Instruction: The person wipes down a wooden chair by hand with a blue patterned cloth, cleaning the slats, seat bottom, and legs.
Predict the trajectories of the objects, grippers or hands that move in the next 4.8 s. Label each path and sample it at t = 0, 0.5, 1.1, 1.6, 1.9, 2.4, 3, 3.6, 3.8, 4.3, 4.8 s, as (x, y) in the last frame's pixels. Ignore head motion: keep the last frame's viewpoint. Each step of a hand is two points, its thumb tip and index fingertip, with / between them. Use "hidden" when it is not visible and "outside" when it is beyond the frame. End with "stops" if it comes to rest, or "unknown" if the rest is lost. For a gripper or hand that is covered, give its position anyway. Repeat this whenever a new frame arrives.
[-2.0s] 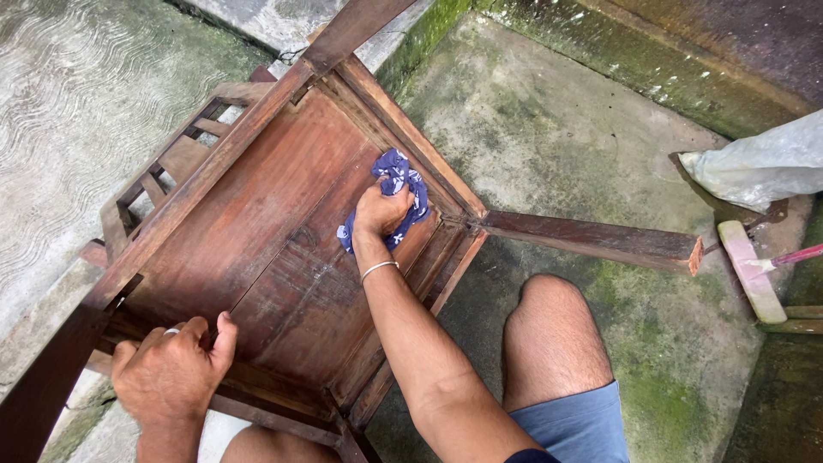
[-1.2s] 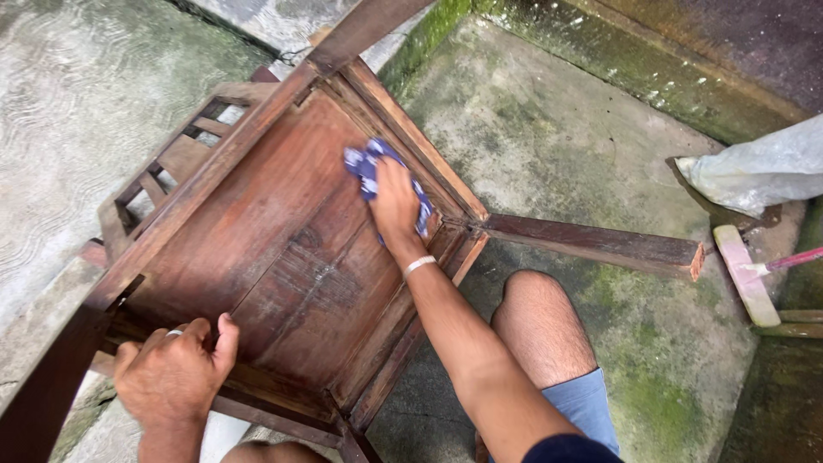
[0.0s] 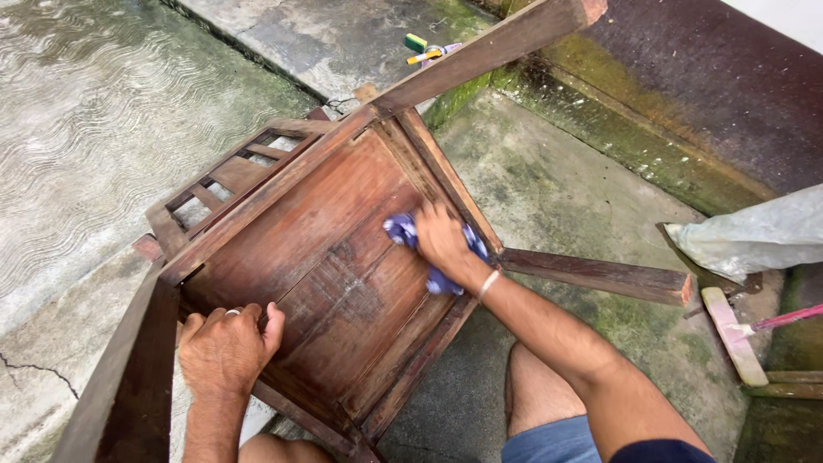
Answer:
blue patterned cloth: (435, 247) (388, 176) (385, 175) (383, 165) (386, 160) (422, 211) (393, 167) (401, 157) (370, 205) (382, 161) (371, 181)
right hand: (424, 231)/(421, 217) (383, 181)/(387, 169) (390, 199)/(392, 154) (374, 153)/(368, 141) (370, 151)/(379, 149) (420, 162)/(418, 157) (381, 166)/(382, 153) (402, 152)/(408, 138) (375, 171)/(375, 171) (388, 150)/(390, 149) (384, 162)/(384, 159)

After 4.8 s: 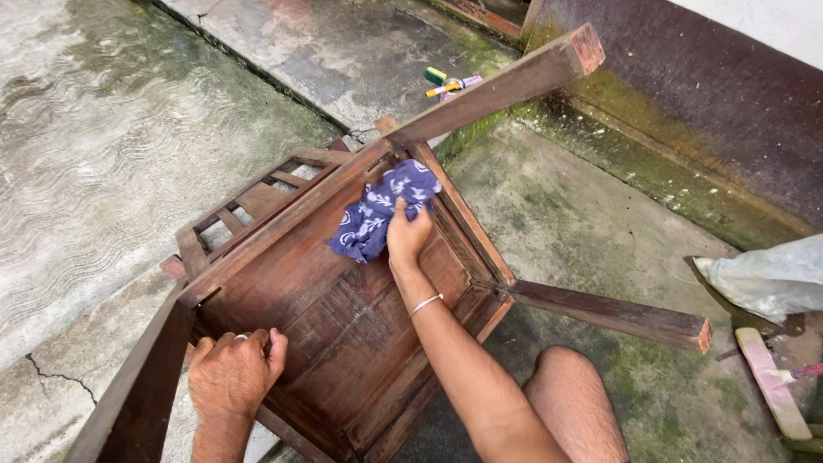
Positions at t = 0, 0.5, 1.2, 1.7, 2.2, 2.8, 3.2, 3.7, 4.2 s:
blue patterned cloth: (383, 210) (372, 204) (364, 197) (365, 213) (365, 202) (391, 190) (394, 227) (389, 191) (436, 222)
left hand: (273, 329)/(256, 353) (275, 322)/(261, 343) (280, 320)/(265, 338) (282, 331)/(268, 348) (285, 333)/(270, 354) (281, 335)/(266, 358) stops
right hand: (396, 192)/(397, 189) (383, 179)/(386, 176) (390, 167)/(387, 169) (378, 164)/(387, 181) (387, 156)/(387, 159) (388, 182)/(388, 146) (396, 186)/(403, 175) (390, 161)/(390, 155) (443, 174)/(455, 169)

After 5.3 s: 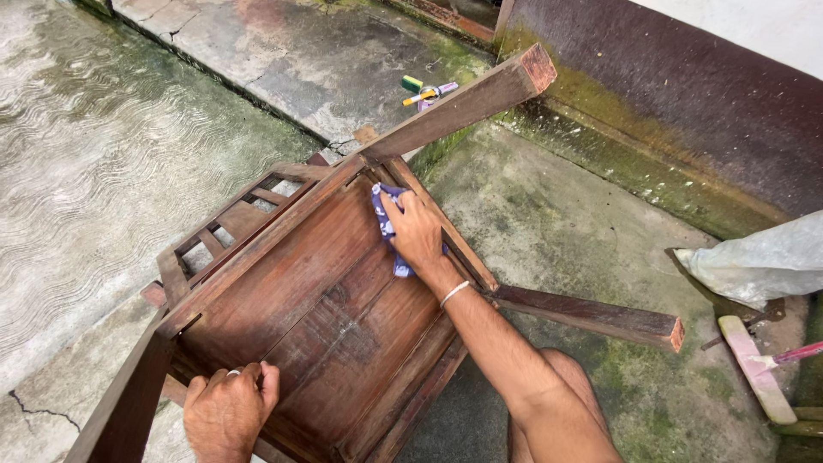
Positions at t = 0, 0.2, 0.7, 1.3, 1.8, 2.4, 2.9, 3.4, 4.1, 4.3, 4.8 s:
blue patterned cloth: (396, 225) (393, 209) (435, 204) (485, 231) (391, 186) (390, 179) (441, 223) (385, 182) (401, 200) (459, 270) (374, 207)
left hand: (261, 363)/(251, 381) (260, 363)/(248, 386) (259, 366)/(246, 391) (257, 371)/(243, 401) (259, 366)/(248, 390) (263, 362)/(250, 381) stops
right hand: (394, 225)/(383, 194) (390, 192)/(387, 181) (395, 194)/(395, 177) (462, 186)/(471, 168) (386, 185)/(409, 161) (398, 172)/(406, 171) (456, 232)/(453, 222) (385, 179)/(399, 167) (417, 190)/(431, 185) (473, 256)/(485, 248) (373, 207)/(380, 175)

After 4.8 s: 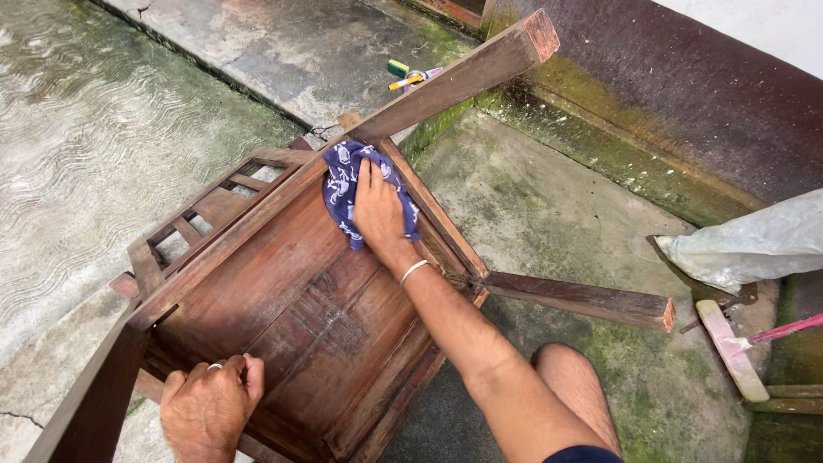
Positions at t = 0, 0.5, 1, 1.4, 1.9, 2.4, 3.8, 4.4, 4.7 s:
blue patterned cloth: (364, 190) (396, 217) (414, 272) (412, 333) (441, 309) (424, 339) (487, 279) (456, 255) (470, 279)
right hand: (363, 190)/(370, 157) (408, 224)/(409, 214) (443, 287)/(443, 267) (430, 333)/(451, 336) (421, 307)/(428, 300) (409, 326)/(415, 326) (486, 289)/(488, 267) (468, 263)/(477, 245) (476, 252)/(486, 241)

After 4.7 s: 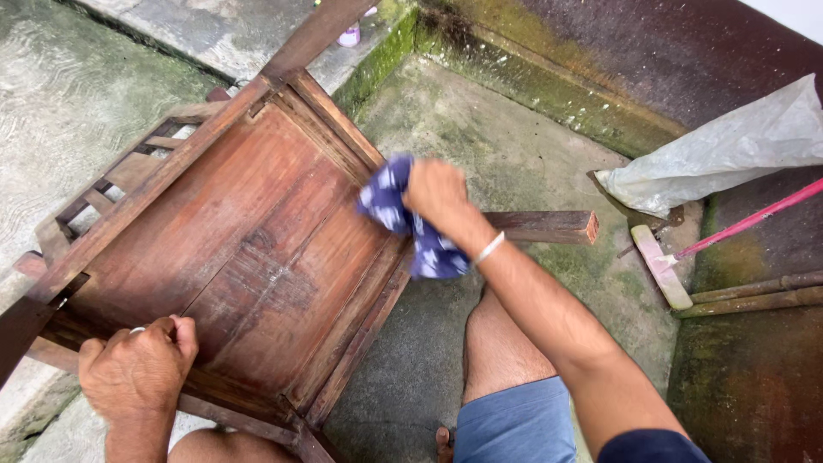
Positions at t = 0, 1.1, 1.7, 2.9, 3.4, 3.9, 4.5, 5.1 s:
blue patterned cloth: (411, 216) (360, 274) (365, 286) (329, 318) (366, 220) (266, 172) (271, 189) (246, 231)
right hand: (415, 189)/(425, 176) (355, 292)/(359, 290) (358, 291)/(344, 269) (333, 348)/(322, 341) (362, 232)/(374, 213) (253, 160)/(271, 145) (289, 178)/(278, 172) (258, 229)/(257, 233)

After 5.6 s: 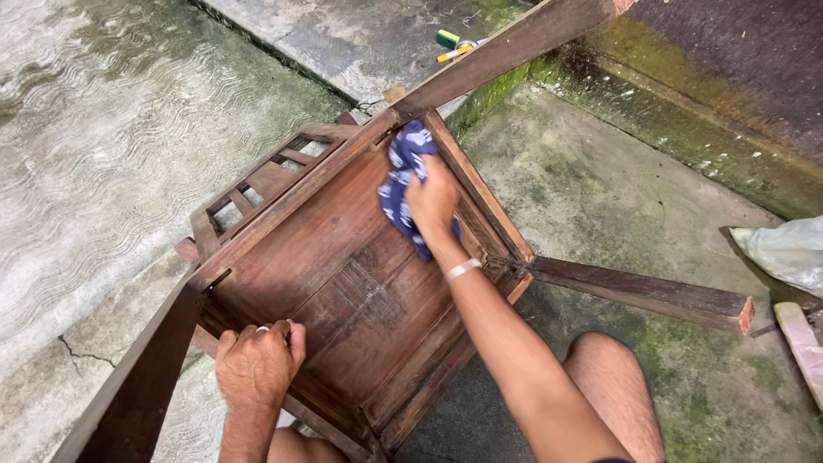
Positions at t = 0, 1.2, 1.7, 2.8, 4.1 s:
blue patterned cloth: (411, 186) (415, 264) (384, 201) (402, 225) (405, 225)
right hand: (412, 174)/(420, 155) (421, 222)/(412, 226) (378, 148)/(386, 146) (402, 173)/(402, 174) (385, 225)/(394, 221)

